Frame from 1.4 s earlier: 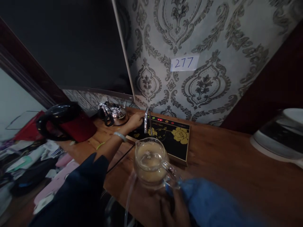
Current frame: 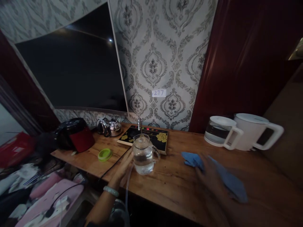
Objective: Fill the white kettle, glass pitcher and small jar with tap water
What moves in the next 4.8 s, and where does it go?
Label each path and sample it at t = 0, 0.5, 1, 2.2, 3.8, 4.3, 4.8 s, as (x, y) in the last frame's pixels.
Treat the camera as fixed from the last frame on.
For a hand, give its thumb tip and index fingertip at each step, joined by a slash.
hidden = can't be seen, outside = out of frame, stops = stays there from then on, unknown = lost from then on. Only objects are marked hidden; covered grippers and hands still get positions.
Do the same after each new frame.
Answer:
glass pitcher: (143, 155) (143, 155) (147, 158) (178, 161) (160, 166) (158, 164) (159, 167)
green round lid: (105, 154) (105, 154) (105, 154) (105, 154) (106, 155) (109, 153) (150, 150)
left hand: (133, 152)/(137, 146) (140, 160)/(139, 145) (142, 164)/(142, 148) (176, 168)/(170, 147) (108, 158)/(107, 158) (106, 154)/(108, 157) (144, 150)/(149, 151)
right hand: (197, 165)/(196, 154) (158, 153)/(156, 154) (157, 153)/(161, 162) (195, 158)/(198, 168) (173, 163)/(179, 174) (173, 161)/(175, 166) (163, 166)/(168, 139)

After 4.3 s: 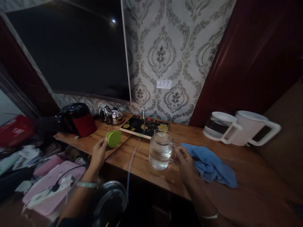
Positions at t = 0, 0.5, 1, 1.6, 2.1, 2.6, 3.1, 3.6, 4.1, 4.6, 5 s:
green round lid: (113, 139) (157, 137) (170, 134) (163, 132) (163, 132) (164, 131) (163, 131) stops
left hand: (110, 138)/(111, 142) (150, 135)/(154, 138) (161, 131)/(164, 135) (150, 133)/(150, 132) (157, 127)/(157, 126) (159, 126)/(161, 127) (157, 128)/(160, 125) (157, 128)/(160, 125) stops
right hand: (176, 148)/(176, 153) (168, 150)/(174, 127) (161, 138)/(162, 120) (159, 136)/(157, 125) (160, 138)/(158, 125) (166, 127)/(163, 124) (167, 128)/(162, 124) (166, 126)/(161, 125) stops

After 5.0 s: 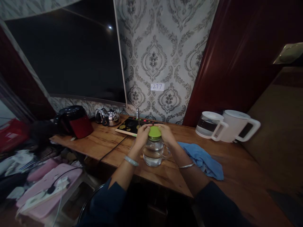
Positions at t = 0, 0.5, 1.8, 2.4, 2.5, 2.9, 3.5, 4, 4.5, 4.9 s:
blue cloth: (204, 160) (204, 160) (204, 160) (204, 160) (204, 160) (198, 158) (178, 172) (141, 151) (145, 160) (137, 137)
left hand: (152, 127)/(153, 126) (152, 127)/(153, 126) (152, 128)/(153, 126) (144, 128)/(147, 127) (142, 132)/(144, 130) (144, 149)/(140, 143) (180, 192)/(176, 169) (145, 159)/(134, 146) (146, 165)/(140, 158) (138, 137)/(136, 132)
right hand: (156, 126)/(153, 126) (155, 126)/(153, 127) (155, 128)/(152, 127) (172, 136)/(169, 131) (181, 143)/(179, 137) (197, 158)/(192, 150) (181, 187)/(179, 171) (171, 156)/(171, 147) (166, 146)/(164, 152) (162, 149)/(162, 158)

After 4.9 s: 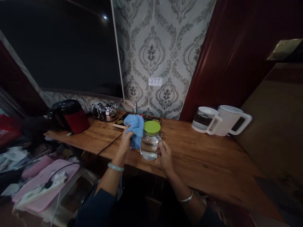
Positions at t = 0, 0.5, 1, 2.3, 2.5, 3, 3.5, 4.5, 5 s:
green round lid: (152, 127) (152, 127) (152, 127) (146, 128) (144, 126) (146, 127) (146, 127) hidden hidden
blue cloth: (135, 129) (135, 144) (159, 178) (180, 139) (160, 136) (160, 153) (180, 155) (158, 131) (159, 151)
left hand: (135, 131)/(134, 126) (137, 142)/(137, 140) (158, 175)/(160, 169) (143, 141)/(145, 150) (144, 142)/(144, 150) (144, 142)/(144, 152) (145, 140)/(142, 150) unknown
right hand: (160, 142)/(159, 150) (160, 142)/(159, 150) (172, 150)/(171, 142) (175, 139)/(186, 125) (151, 142)/(157, 128) (161, 160)/(161, 150) (187, 157)/(190, 151) (156, 132)/(155, 129) (159, 154)/(159, 146)

